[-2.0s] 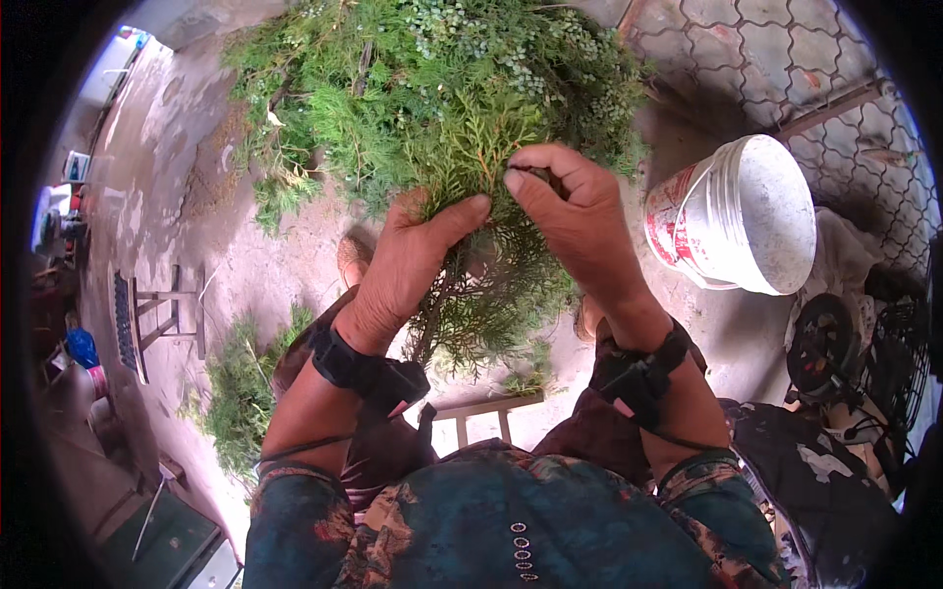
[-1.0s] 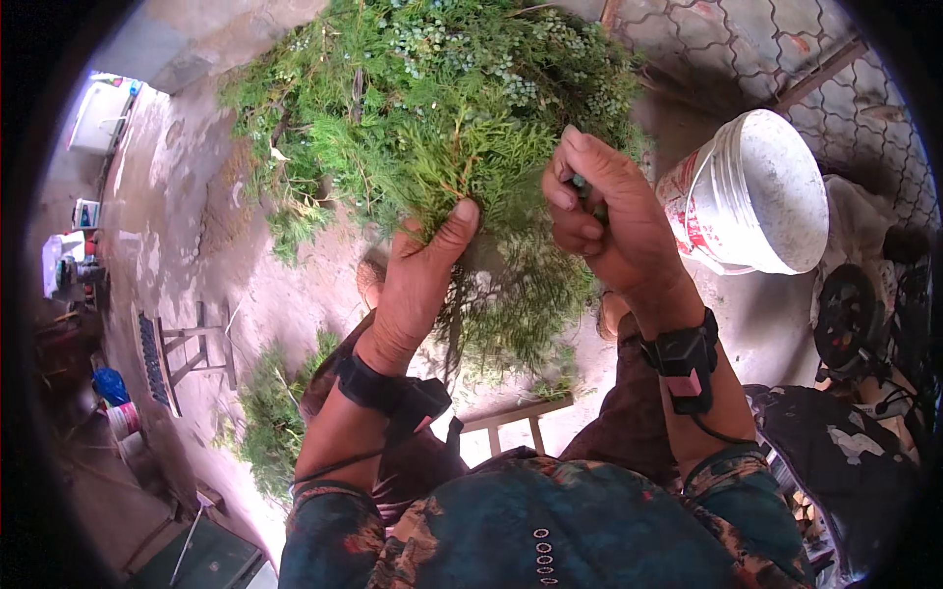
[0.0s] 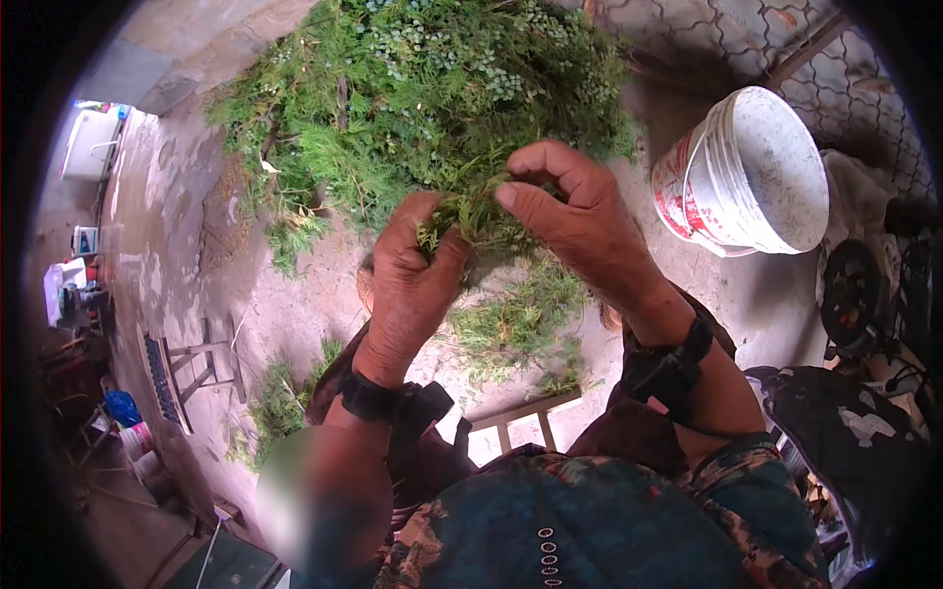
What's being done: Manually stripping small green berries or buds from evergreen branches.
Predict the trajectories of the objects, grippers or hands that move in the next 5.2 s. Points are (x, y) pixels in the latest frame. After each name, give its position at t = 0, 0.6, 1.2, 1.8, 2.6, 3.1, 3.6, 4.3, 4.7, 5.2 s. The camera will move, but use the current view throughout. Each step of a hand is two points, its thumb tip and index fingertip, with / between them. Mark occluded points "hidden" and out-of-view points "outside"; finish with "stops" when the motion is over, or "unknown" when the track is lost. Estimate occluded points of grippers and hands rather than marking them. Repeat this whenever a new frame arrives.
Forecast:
green evergreen branch: (474, 218) (480, 256) (479, 260) (458, 269) (458, 266) (457, 272) (451, 272) (439, 274) (443, 271) (411, 255)
handful of small green berries: (551, 186) (547, 190) (543, 195) (576, 182) (581, 189) (583, 194) (542, 238) (563, 205) (541, 235) (652, 161)
left hand: (457, 227)/(454, 201) (450, 236)/(448, 202) (458, 232)/(463, 210) (427, 244)/(426, 212) (423, 232)/(418, 208) (429, 240)/(419, 215) (420, 247)/(407, 213) (406, 238)/(394, 214) (412, 234)/(401, 213) (368, 206)/(373, 191)
right hand: (503, 193)/(508, 180) (546, 153)/(530, 163) (515, 188)/(513, 171) (570, 130)/(547, 155) (515, 175)/(518, 197) (581, 136)/(575, 151) (521, 178)/(508, 203) (564, 152)/(534, 168) (514, 183)/(519, 215) (673, 131)/(654, 132)

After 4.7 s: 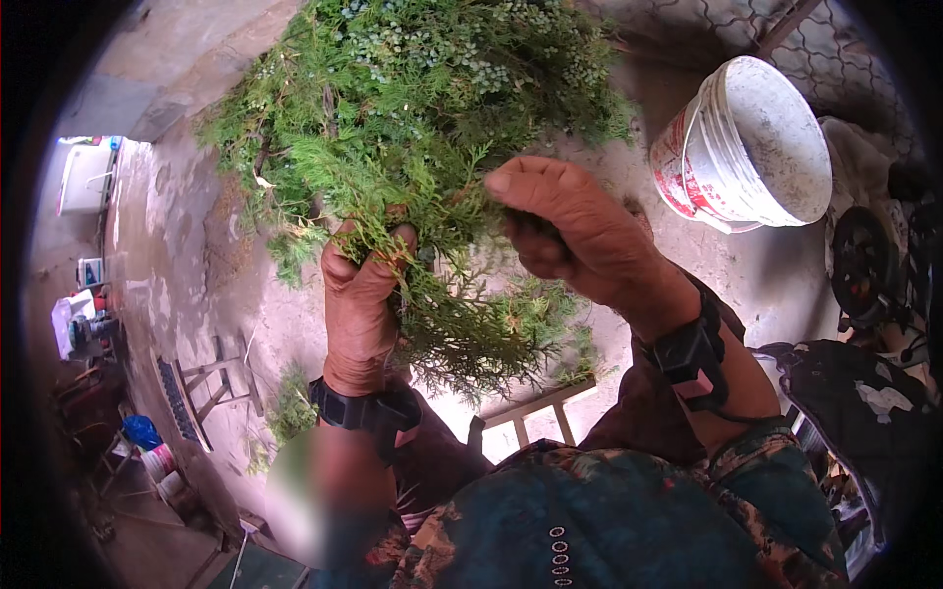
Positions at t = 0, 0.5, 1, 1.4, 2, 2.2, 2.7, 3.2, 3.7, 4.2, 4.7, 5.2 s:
green evergreen branch: (439, 272) (409, 257) (458, 257) (455, 256) (444, 274) (444, 274) (407, 310) (417, 289) (436, 292) (441, 306) (418, 307) (413, 305)
handful of small green berries: (533, 228) (647, 141) hidden hidden hidden hidden hidden hidden hidden hidden hidden hidden
handful of small green berries: hidden hidden hidden hidden hidden hidden (502, 231) (513, 221) (523, 212) (519, 223) (554, 197) (530, 202)
left hand: (404, 238)/(391, 217) (360, 212)/(365, 197) (401, 205)/(400, 187) (418, 223)/(401, 193) (406, 241)/(408, 210) (437, 221)/(446, 215) (400, 257)/(431, 259) (401, 234)/(427, 255) (430, 221)/(447, 246) (433, 223)/(447, 240) (428, 224)/(431, 260) (426, 229)/(421, 267)
right hand: (501, 177)/(510, 209) (665, 108)/(646, 111) (740, 101)/(732, 102) (525, 186)/(518, 181) (477, 221)/(468, 207) (485, 219)/(475, 204) (504, 203)/(481, 210) (492, 198)/(484, 204) (476, 218)/(467, 186) (472, 229)/(464, 199) (547, 147)/(523, 160) (498, 190)/(482, 201)

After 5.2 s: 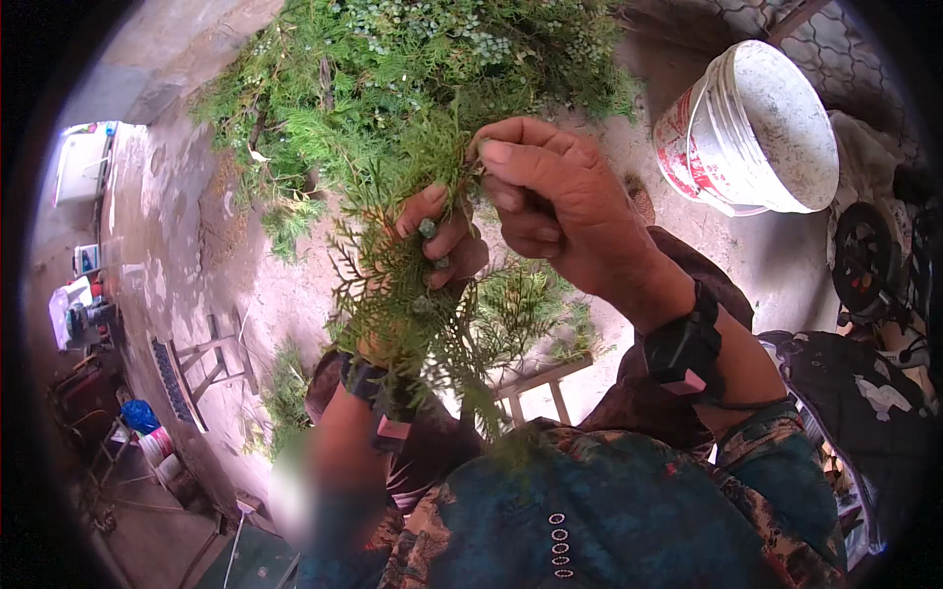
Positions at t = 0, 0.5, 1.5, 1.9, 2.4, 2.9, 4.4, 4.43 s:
green evergreen branch: (405, 272) (385, 280) (389, 285) (391, 282) (390, 284) (381, 282) (446, 285) (447, 285)
handful of small green berries: (532, 162) (508, 168) hidden hidden hidden hidden hidden hidden
left hand: (420, 192)/(414, 232) (381, 204)/(389, 220) (397, 215)/(433, 232) (409, 212)/(439, 226) (413, 214)/(438, 236) (399, 206)/(420, 222) (449, 219)/(467, 204) (450, 221)/(466, 205)
right hand: (498, 149)/(481, 161) (522, 122)/(499, 144) (491, 153)/(478, 155) (472, 184)/(457, 176) (474, 178)/(465, 162) (484, 156)/(473, 168) (460, 218)/(455, 202) (462, 216)/(458, 200)

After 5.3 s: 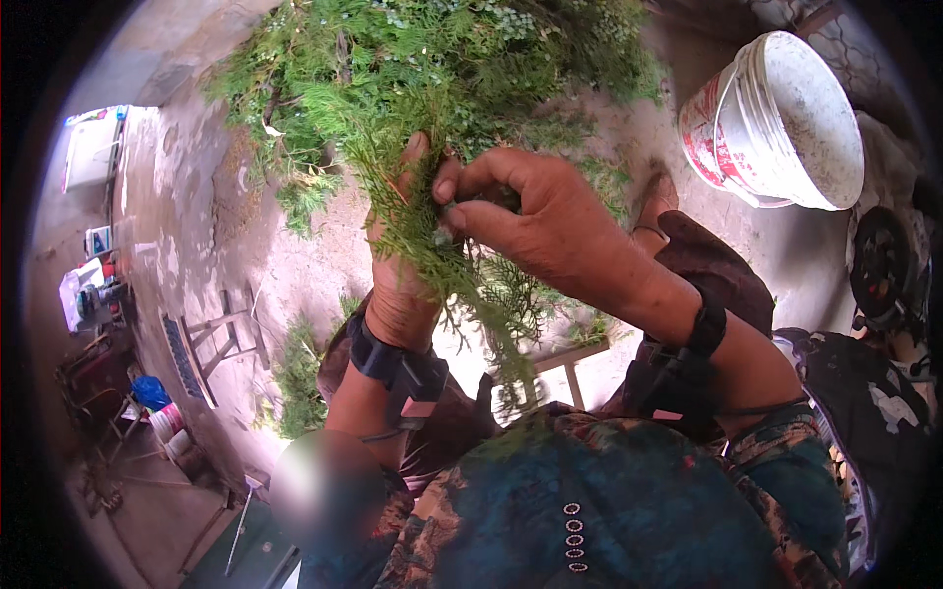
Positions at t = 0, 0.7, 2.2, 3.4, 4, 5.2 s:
green evergreen branch: (427, 247) (392, 251) (495, 206) (475, 168) (483, 172) (487, 178)
handful of small green berries: (498, 197) hidden hidden (537, 177) hidden (549, 143)
left hand: (397, 148)/(431, 155) (379, 162)/(426, 155) (476, 155)/(491, 155) (479, 168)/(492, 154) (481, 165)/(463, 166) (476, 161)/(494, 184)
right hand: (468, 208)/(461, 197) (455, 201)/(444, 198) (490, 161)/(494, 165) (512, 121)/(496, 116) (520, 126)/(506, 135) (497, 142)/(498, 151)

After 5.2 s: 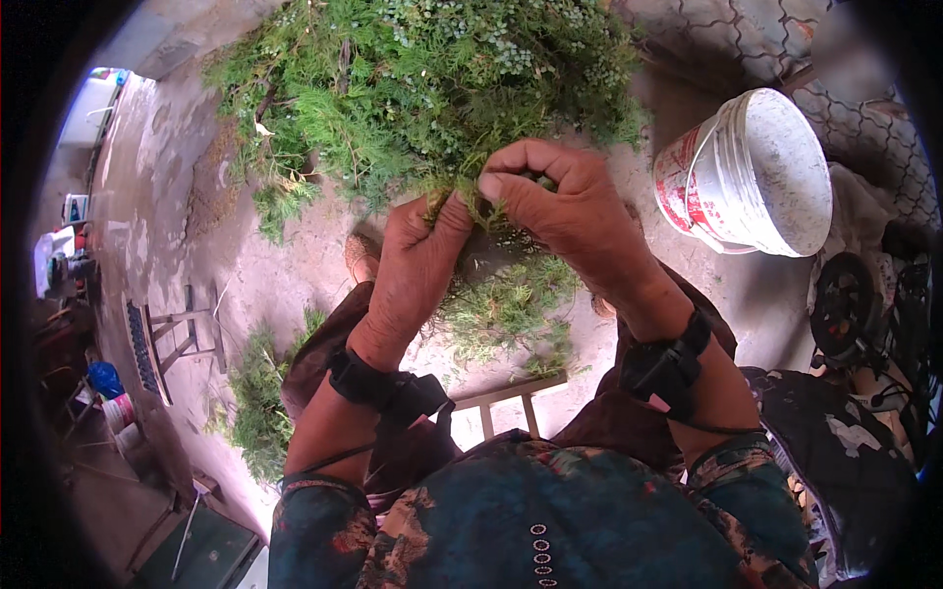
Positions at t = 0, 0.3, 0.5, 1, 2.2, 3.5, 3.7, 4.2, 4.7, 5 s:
green evergreen branch: (479, 206) (474, 221) (480, 219) (480, 239) (471, 219) (463, 176) (467, 177) (469, 194) (465, 199) (475, 195)
handful of small green berries: (542, 181) (528, 201) (531, 193) (538, 176) (515, 172) (568, 170) (602, 154) (568, 164) (578, 164) (587, 144)
left hand: (471, 189)/(482, 213) (445, 176)/(470, 204) (449, 174)/(474, 202) (445, 196)/(458, 202) (451, 185)/(467, 175) (444, 190)/(446, 151) (440, 198)/(450, 154) (441, 205)/(462, 161) (424, 216)/(458, 150) (431, 206)/(481, 151)
right hand: (496, 174)/(493, 183) (470, 213)/(475, 219) (481, 190)/(471, 195) (489, 177)/(487, 178) (494, 174)/(502, 165) (563, 114)/(532, 126) (599, 93)/(573, 115) (517, 164)/(503, 135) (514, 168)/(515, 144) (543, 133)/(548, 121)

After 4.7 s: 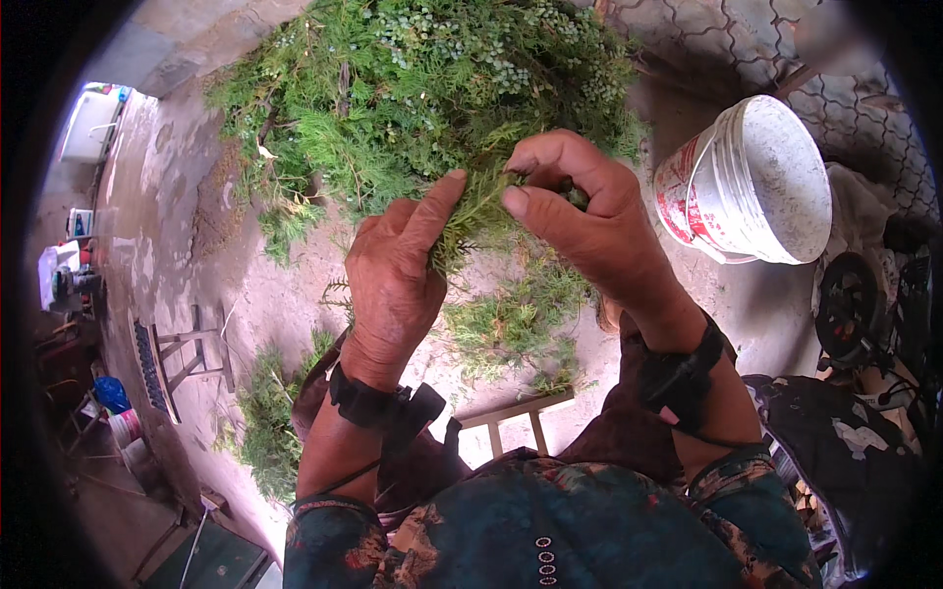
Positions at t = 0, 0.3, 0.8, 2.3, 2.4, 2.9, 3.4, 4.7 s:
green evergreen branch: (464, 228) (473, 225) (463, 223) (289, 298) (292, 306) (307, 286) (306, 304) hidden
handful of small green berries: (572, 193) (580, 172) hidden (599, 184) (590, 189) hidden hidden (607, 166)
left hand: (425, 246)/(455, 181) (431, 236)/(477, 182) (410, 241)/(451, 177) (286, 209)/(291, 186) (290, 212)/(289, 192) (283, 203)/(283, 187) (280, 204)/(278, 179) (214, 396)/(219, 390)
right hand: (509, 200)/(510, 175) (536, 163)/(541, 151) (523, 179)/(501, 161) (584, 133)/(575, 152) (578, 135)/(569, 159) (449, 242)/(457, 253) (449, 339)/(450, 332) (633, 130)/(614, 139)

